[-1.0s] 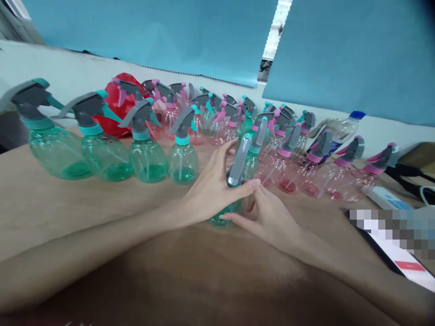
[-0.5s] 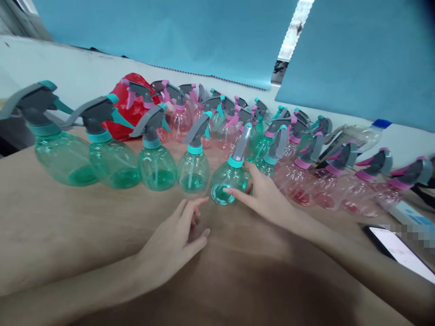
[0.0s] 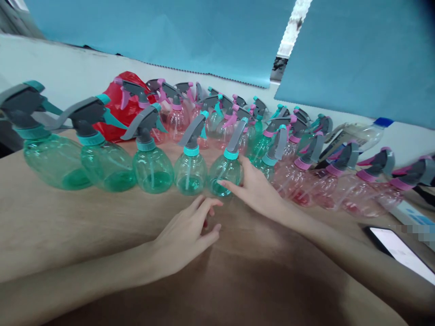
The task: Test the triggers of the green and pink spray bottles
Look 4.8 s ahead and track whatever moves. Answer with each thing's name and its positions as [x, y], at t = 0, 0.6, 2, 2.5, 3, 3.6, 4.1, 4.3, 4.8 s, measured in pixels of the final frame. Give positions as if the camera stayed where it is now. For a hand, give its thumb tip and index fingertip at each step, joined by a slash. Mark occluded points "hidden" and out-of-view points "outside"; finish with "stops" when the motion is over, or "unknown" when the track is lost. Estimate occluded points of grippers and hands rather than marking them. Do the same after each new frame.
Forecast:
green spray bottle: [268, 166] [268, 166] [272, 218] [278, 205] [282, 203] [274, 203] [276, 204] stops
left hand: [216, 225]/[221, 210] [241, 222]/[247, 213] unknown
right hand: [221, 181]/[234, 155] [268, 186]/[281, 159] [280, 263]/[273, 218] [286, 248]/[283, 213] [294, 236]/[287, 211] stops

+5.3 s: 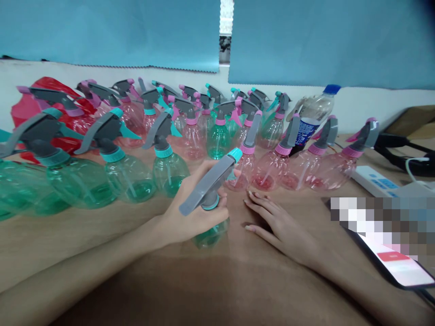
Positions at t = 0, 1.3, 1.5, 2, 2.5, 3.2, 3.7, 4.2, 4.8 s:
left hand: [224, 204]/[234, 173] [223, 204]/[236, 176] [223, 203]/[236, 174] [224, 202]/[237, 172] [222, 204]/[237, 172] [223, 202]/[234, 175] [219, 204]/[228, 182] [222, 202]/[235, 177] [223, 203]/[237, 171]

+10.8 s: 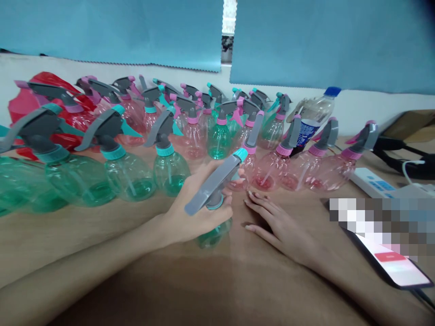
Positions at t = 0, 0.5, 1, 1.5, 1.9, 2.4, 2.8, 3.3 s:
green spray bottle: [215, 203] [216, 204] [215, 218] [212, 181] [210, 160] [209, 156] stops
left hand: [228, 198]/[241, 171] [235, 200]/[238, 163] [253, 231]/[234, 165] [171, 238]/[173, 214] [169, 242]/[177, 228] [172, 240]/[179, 227] [185, 239]/[194, 229] [213, 218]/[216, 209]
right hand: [248, 229]/[245, 201] [252, 228]/[247, 206] [208, 276]/[220, 208] [196, 206]/[217, 182] [195, 175]/[216, 162] [218, 177]/[232, 156] [238, 171]/[255, 146] [234, 175]/[249, 167]

